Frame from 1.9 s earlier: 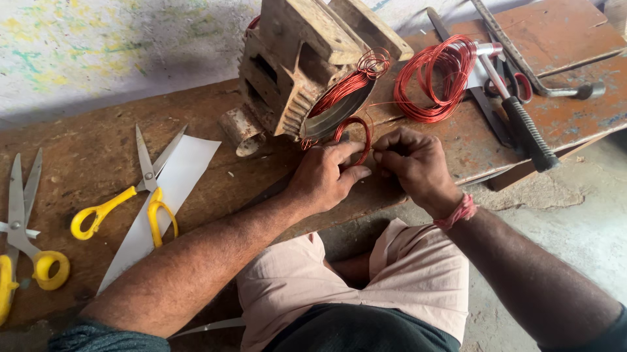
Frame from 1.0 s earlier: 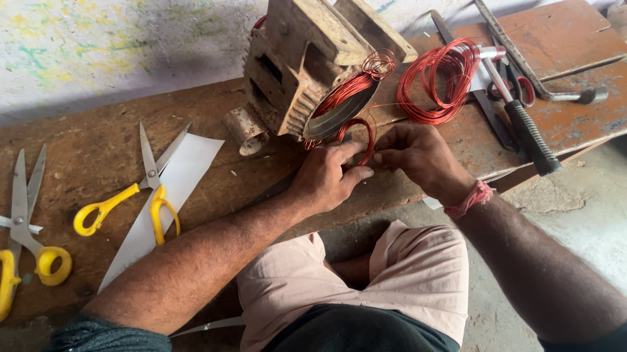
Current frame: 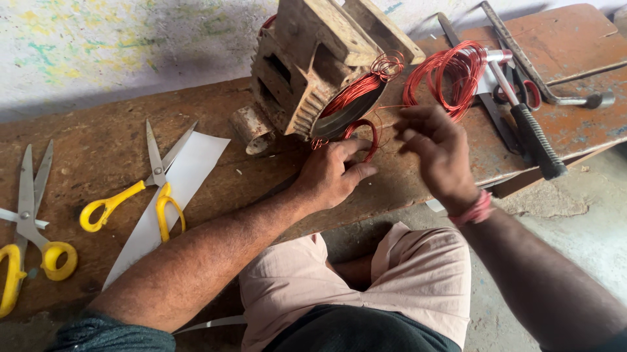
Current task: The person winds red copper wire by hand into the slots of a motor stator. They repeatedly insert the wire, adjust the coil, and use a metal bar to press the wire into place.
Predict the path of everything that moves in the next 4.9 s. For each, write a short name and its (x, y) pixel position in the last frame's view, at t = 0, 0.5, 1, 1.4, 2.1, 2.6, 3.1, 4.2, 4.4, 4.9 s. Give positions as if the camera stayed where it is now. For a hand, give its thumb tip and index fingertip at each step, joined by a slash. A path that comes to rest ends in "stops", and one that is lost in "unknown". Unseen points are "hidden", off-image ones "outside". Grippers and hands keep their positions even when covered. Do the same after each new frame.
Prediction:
left hand: (376, 169)/(370, 150) (374, 169)/(368, 150) (372, 166)/(368, 149) (371, 166)/(369, 151) (371, 166)/(369, 149) (369, 168)/(366, 144) (362, 165)/(365, 140) (363, 168)/(368, 145) (364, 165)/(368, 149) (363, 164)/(362, 163)
right hand: (405, 131)/(398, 112) (390, 152)/(382, 149) (407, 126)/(401, 120) (378, 151)/(379, 146) (380, 146)/(377, 140) (388, 150)/(380, 147) (397, 141)/(383, 135) (381, 155)/(378, 152) (392, 153)/(381, 151) (388, 154)/(374, 149)

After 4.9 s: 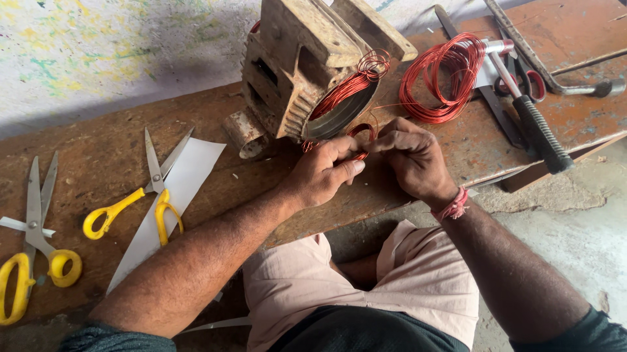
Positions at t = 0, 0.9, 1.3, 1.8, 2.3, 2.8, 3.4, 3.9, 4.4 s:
small red copper wire coil: (360, 143) (357, 141) (367, 136) (359, 149) (363, 144) (363, 157) (355, 159) (351, 157) (399, 148)
left hand: (361, 165)/(361, 164) (364, 161)/(359, 164) (360, 149)/(365, 156) (328, 134)/(350, 150) (334, 137)/(355, 153) (347, 142)/(357, 166) (332, 142)/(342, 165) (330, 141)/(341, 161) (398, 160)/(386, 159)
right hand: (386, 154)/(372, 150) (405, 129)/(405, 137) (467, 102)/(477, 88) (385, 153)/(390, 143) (419, 120)/(436, 97) (375, 169)/(379, 144) (381, 155)/(364, 138) (394, 160)/(388, 108) (399, 99)/(401, 100)

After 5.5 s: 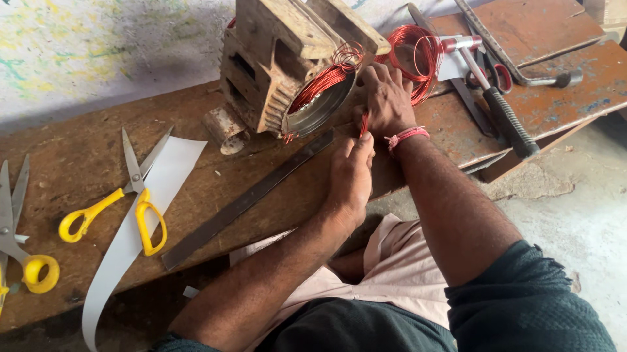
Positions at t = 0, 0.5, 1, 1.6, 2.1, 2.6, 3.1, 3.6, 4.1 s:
small red copper wire coil: (364, 127) (346, 138) (343, 140) (341, 138) (347, 136) (349, 137) (353, 132) stops
large red copper wire coil: (409, 65) (398, 72) stops
left hand: (367, 137)/(367, 157) (330, 126)/(330, 144) (333, 125)/(333, 145) (336, 132)/(326, 119) (333, 125)/(329, 122) (333, 134)/(331, 133) (331, 125)/(331, 117) (333, 130)/(335, 115) (338, 124)/(335, 121)
right hand: (360, 115)/(361, 84) (366, 136)/(373, 91) (346, 158)/(340, 107) (350, 142)/(353, 124) (349, 141)/(350, 115) (348, 144)/(357, 128) (352, 131)/(366, 123) (355, 138)/(366, 129) (350, 137)/(359, 124)

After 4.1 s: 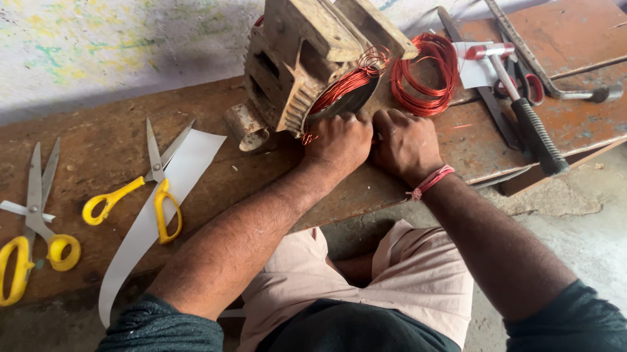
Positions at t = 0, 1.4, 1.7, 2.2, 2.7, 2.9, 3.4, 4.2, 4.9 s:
left hand: (357, 124)/(354, 121) (356, 128)/(371, 131) (356, 125)/(363, 138) (358, 132)/(353, 146) (359, 135)/(360, 157) (357, 132)/(365, 160) (370, 127)/(368, 152) (363, 126)/(364, 149) (363, 128)/(366, 152)
right hand: (369, 138)/(379, 126) (374, 129)/(392, 117) (371, 133)/(388, 116) (366, 139)/(362, 124) (372, 139)/(371, 124) (378, 129)/(375, 117) (375, 144)/(372, 120) (372, 142)/(367, 120) (367, 146)/(365, 120)

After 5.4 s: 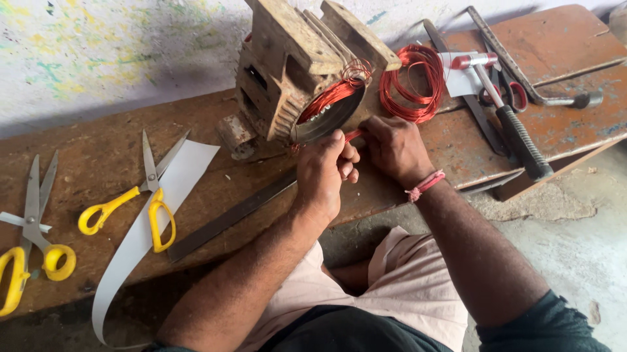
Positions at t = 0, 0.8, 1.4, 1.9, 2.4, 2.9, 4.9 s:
small red copper wire coil: (354, 136) (353, 149) (356, 143) (366, 133) (365, 135) (364, 132) (342, 136)
motor stator housing: (306, 75) (306, 75) (306, 75) (306, 75) (301, 80) (304, 87) (323, 70)
left hand: (338, 132)/(347, 153) (342, 145)/(351, 162) (352, 146)/(354, 151) unknown
right hand: (366, 133)/(364, 126) (362, 149)/(359, 129) (361, 147)/(361, 131) (373, 132)/(372, 124) (372, 133)/(372, 126) (370, 131)/(374, 127) (353, 143)/(342, 123)

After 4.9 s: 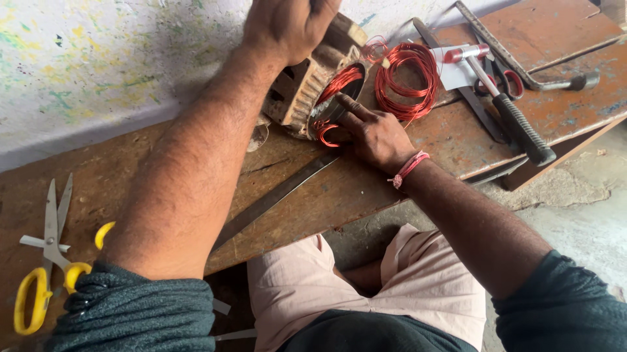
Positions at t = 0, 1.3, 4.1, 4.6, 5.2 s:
small red copper wire coil: (336, 135) (331, 131) (327, 112) (327, 111) hidden
right hand: (347, 140)/(334, 122) (345, 138)/(338, 114) (333, 102)/(336, 103) (335, 98)/(337, 101) (325, 102)/(339, 105)

